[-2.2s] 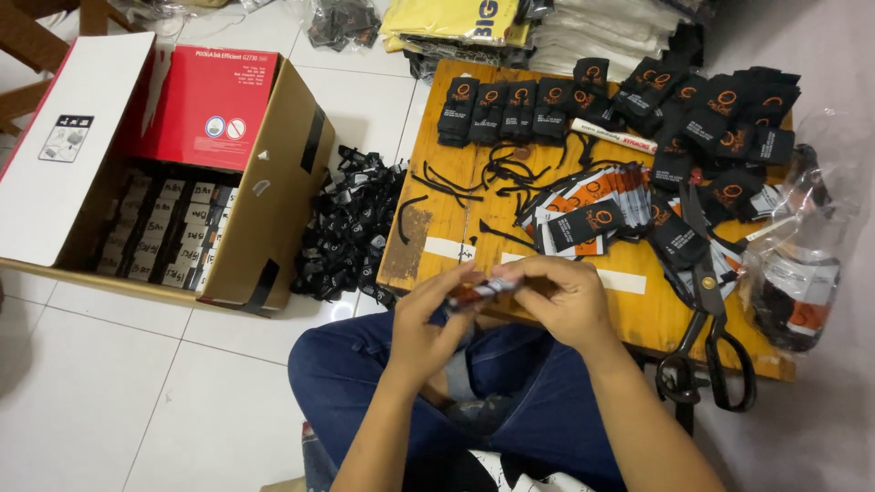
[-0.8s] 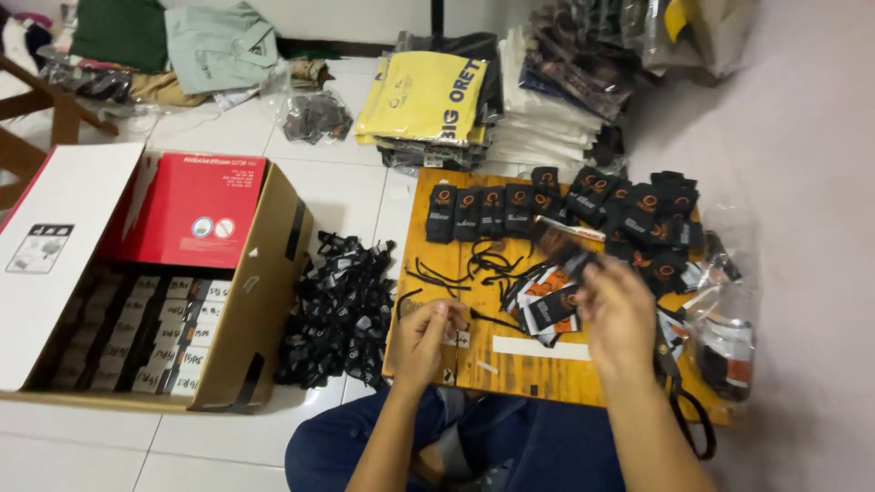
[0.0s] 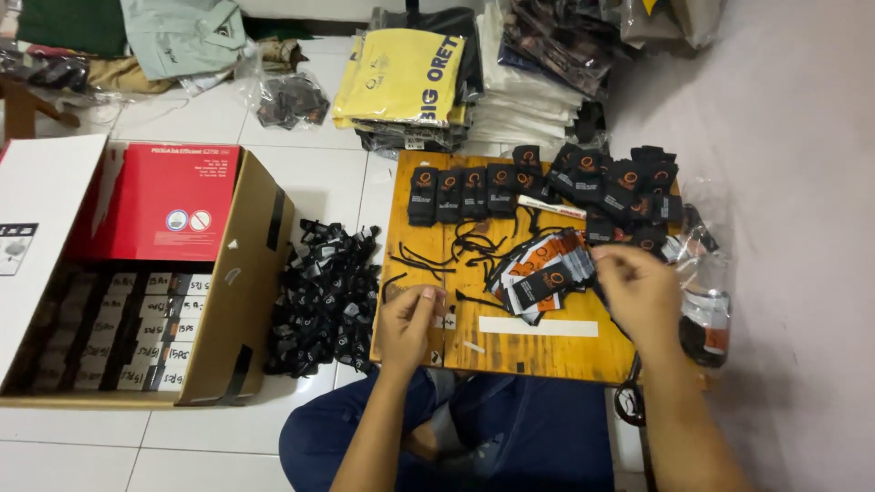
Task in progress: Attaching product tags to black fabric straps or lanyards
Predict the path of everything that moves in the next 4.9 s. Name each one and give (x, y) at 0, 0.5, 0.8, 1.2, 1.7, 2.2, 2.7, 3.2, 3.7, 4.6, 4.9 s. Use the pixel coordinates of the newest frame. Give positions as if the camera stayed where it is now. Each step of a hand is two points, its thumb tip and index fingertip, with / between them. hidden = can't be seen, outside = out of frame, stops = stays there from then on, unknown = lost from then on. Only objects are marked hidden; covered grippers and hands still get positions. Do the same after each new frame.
stack of black woven labels: hidden hidden (581, 310) (520, 409) (509, 478) (503, 491) (492, 450) (486, 205) (494, 197) (489, 194) (485, 189)
black label with orange logo: hidden hidden hidden hidden hidden hidden hidden hidden (539, 240) (521, 193) (524, 194)
left hand: (429, 287)/(447, 294) (434, 289)/(447, 294) (439, 299)/(445, 294) (519, 411)/(512, 393) (503, 477)/(498, 477) outside/(479, 438) (474, 430)/(502, 401) (477, 173)/(520, 162) (483, 159)/(525, 158) (511, 181)/(508, 183) (521, 183)/(510, 179)
right hand: (600, 258)/(598, 252) (542, 288)/(551, 278) (551, 317)/(556, 314) (502, 423)/(499, 377) outside/(505, 434) outside (504, 457)/(493, 433) (559, 283)/(563, 269) (554, 232)/(536, 241) (533, 159)/(518, 158) (542, 184)/(543, 168)

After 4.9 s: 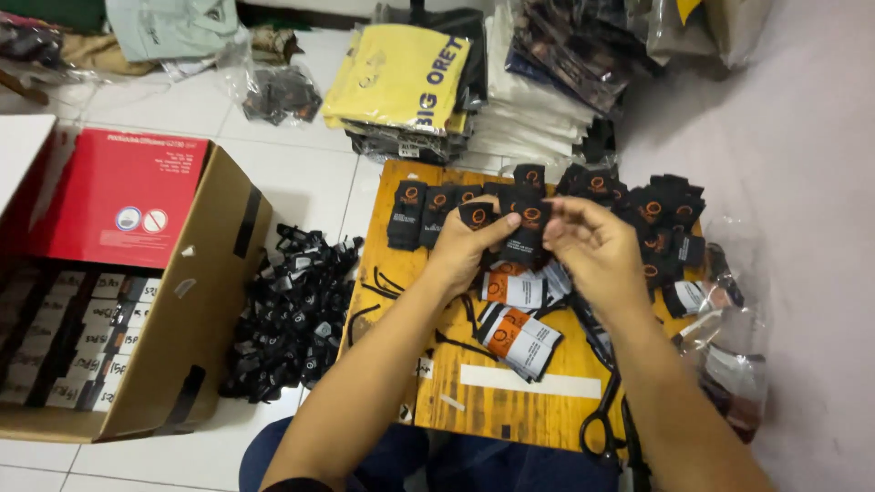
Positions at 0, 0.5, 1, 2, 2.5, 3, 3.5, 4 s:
stack of black woven labels: (479, 221) (494, 232) (500, 235) (521, 253) (513, 234) (522, 248) (517, 247) (534, 252)
black label with orange logo: (525, 234) (533, 248) (545, 275) (546, 279) (543, 273) (548, 275) (549, 256) hidden
left hand: (522, 218)/(510, 213) (543, 236)/(530, 236) (467, 186)/(548, 201) (533, 230)/(561, 217) (521, 215)/(554, 207) (535, 225)/(565, 215) (523, 212)/(560, 208) (565, 251)/(573, 221)
right hand: (548, 225)/(550, 205) (547, 240)/(554, 226) (545, 262)/(552, 253) (541, 244)/(547, 234) (544, 244)/(547, 236) (538, 245)/(550, 232) (564, 240)/(556, 224) (546, 253)/(600, 193)

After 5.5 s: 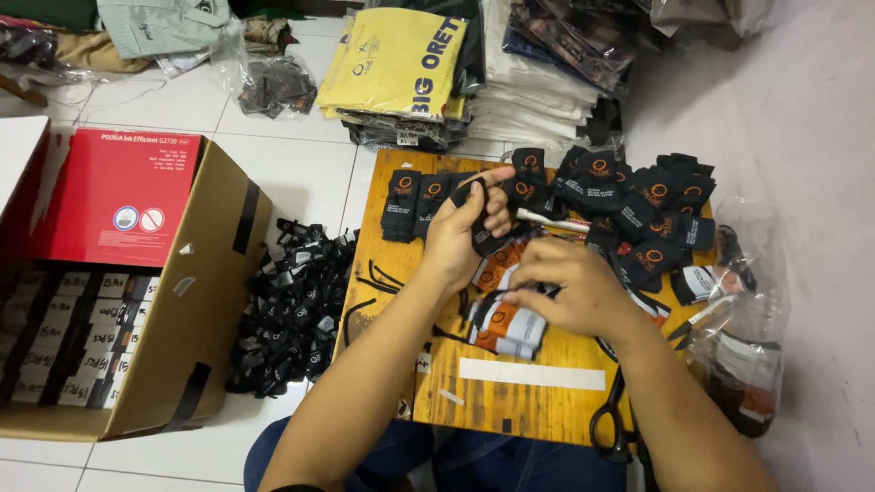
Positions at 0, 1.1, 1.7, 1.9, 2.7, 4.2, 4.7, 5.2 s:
stack of black woven labels: (481, 221) (504, 233) (522, 235) (522, 243) (521, 236) (489, 228) (523, 250) (523, 249)
black label with orange logo: (541, 290) (563, 239) (546, 255) (538, 252) hidden hidden hidden hidden
black label with orange logo: hidden hidden hidden hidden hidden (542, 252) (568, 244) (538, 248)
left hand: (481, 182)/(511, 167) (517, 203)/(542, 212) (531, 217)/(560, 211) (510, 201)/(558, 206) (529, 219)/(554, 209) (459, 186)/(520, 180) (505, 221)/(542, 216) (480, 212)/(539, 221)
right hand: (509, 292)/(511, 291) (565, 226)/(558, 221) (548, 232)/(536, 228) (540, 237)/(528, 231) (538, 233)/(529, 223) (557, 232)/(539, 238) (556, 218)/(566, 220) (529, 234)/(535, 221)

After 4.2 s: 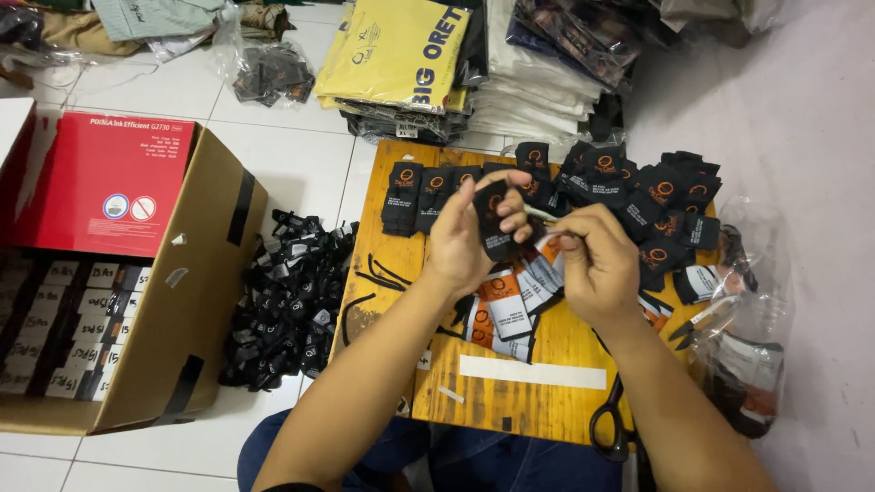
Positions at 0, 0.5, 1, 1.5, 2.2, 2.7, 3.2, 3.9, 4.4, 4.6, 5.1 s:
stack of black woven labels: (495, 223) (528, 245) (528, 244) (529, 242) (491, 219) (485, 219) (506, 227) (517, 232) (531, 233) (527, 235) (516, 229)
black label with orange logo: (550, 249) (577, 240) (547, 244) hidden hidden hidden hidden hidden hidden hidden hidden
black label with orange logo: hidden hidden hidden hidden (556, 271) (524, 280) (549, 245) (578, 236) (542, 249) (546, 247) (518, 250)
left hand: (465, 179)/(527, 175) (512, 216)/(548, 211) (485, 206)/(545, 217) (495, 207)/(544, 212) (475, 172)/(509, 174) (458, 170)/(506, 174) (537, 219)/(552, 198) (488, 184)/(547, 189) (500, 202)/(556, 193) (503, 200)/(558, 196) (508, 198)/(535, 193)
right hand: (566, 228)/(546, 233) (564, 214)/(575, 216) (537, 229)/(545, 216) (535, 236)/(547, 205) (523, 263)/(520, 241) (512, 281)/(500, 266) (560, 228)/(570, 188) (575, 218)/(618, 177) (543, 228)/(551, 194) (550, 224)/(560, 190) (536, 242)/(525, 240)

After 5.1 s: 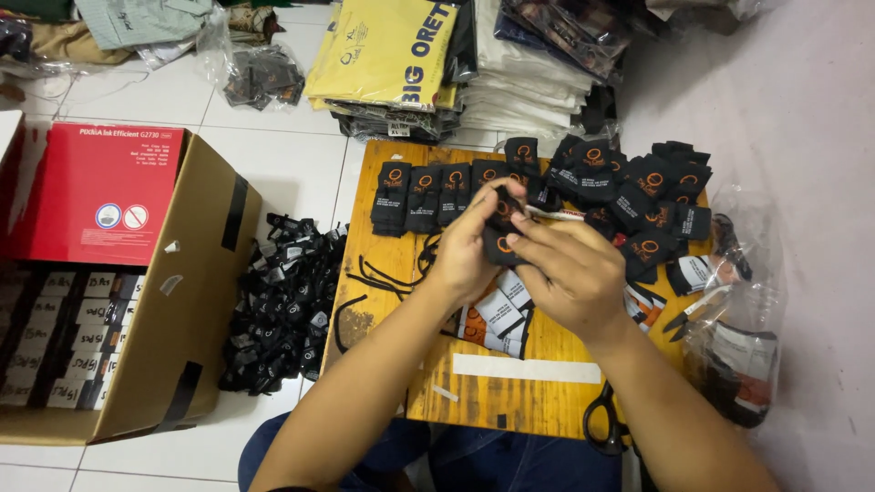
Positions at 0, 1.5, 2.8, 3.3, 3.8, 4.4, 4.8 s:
stack of black woven labels: (502, 227) (467, 211) (523, 240) (496, 227) (485, 224) (484, 225) (471, 215)
left hand: (493, 195)/(521, 190) (447, 176)/(464, 164) (493, 208)/(542, 205) (484, 186)/(506, 189) (492, 186)/(503, 173) (478, 182)/(479, 184) (479, 191)/(467, 152)
right hand: (521, 239)/(509, 238) (492, 279)/(510, 263) (536, 224)/(527, 221) (516, 240)/(499, 229) (497, 252)/(507, 249) (505, 248)/(507, 249) (493, 291)/(515, 266)

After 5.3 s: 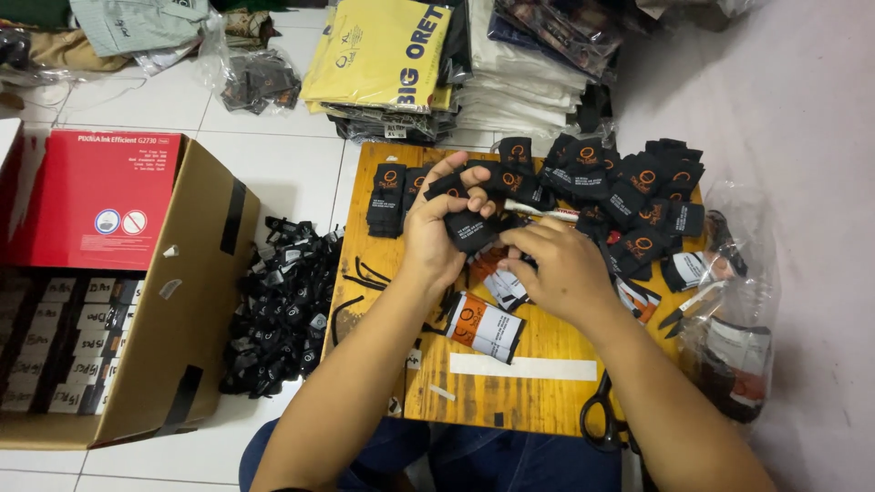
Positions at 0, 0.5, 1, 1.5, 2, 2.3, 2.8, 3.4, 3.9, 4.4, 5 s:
stack of black woven labels: (465, 216) (464, 217) (461, 215) (484, 235) (490, 228) (495, 229) (499, 230) (490, 220) (493, 224) stops
black label with orange logo: hidden hidden (535, 275) (524, 245) (541, 234) (559, 224) (516, 257) (517, 256) (526, 251) (515, 256) (515, 256)
black label with orange logo: hidden hidden hidden hidden hidden (517, 285) (531, 363) stops
left hand: (469, 206)/(463, 153) (468, 206)/(467, 160) (468, 203)/(468, 162) (447, 194)/(516, 184) (523, 226)/(532, 214) (527, 224)/(538, 219) (507, 204)/(538, 191) (519, 215)/(519, 173) (524, 228)/(523, 175) (514, 208)/(534, 182) (513, 204)/(535, 180)
right hand: (509, 264)/(503, 246) (506, 274)/(515, 272) (495, 277)/(504, 277) (535, 229)/(537, 227) (551, 228)/(549, 226) (571, 213)/(570, 216) (522, 233)/(522, 220) (521, 235)/(523, 203) (535, 226)/(534, 218) (522, 232)/(525, 216) (523, 235)/(523, 226)

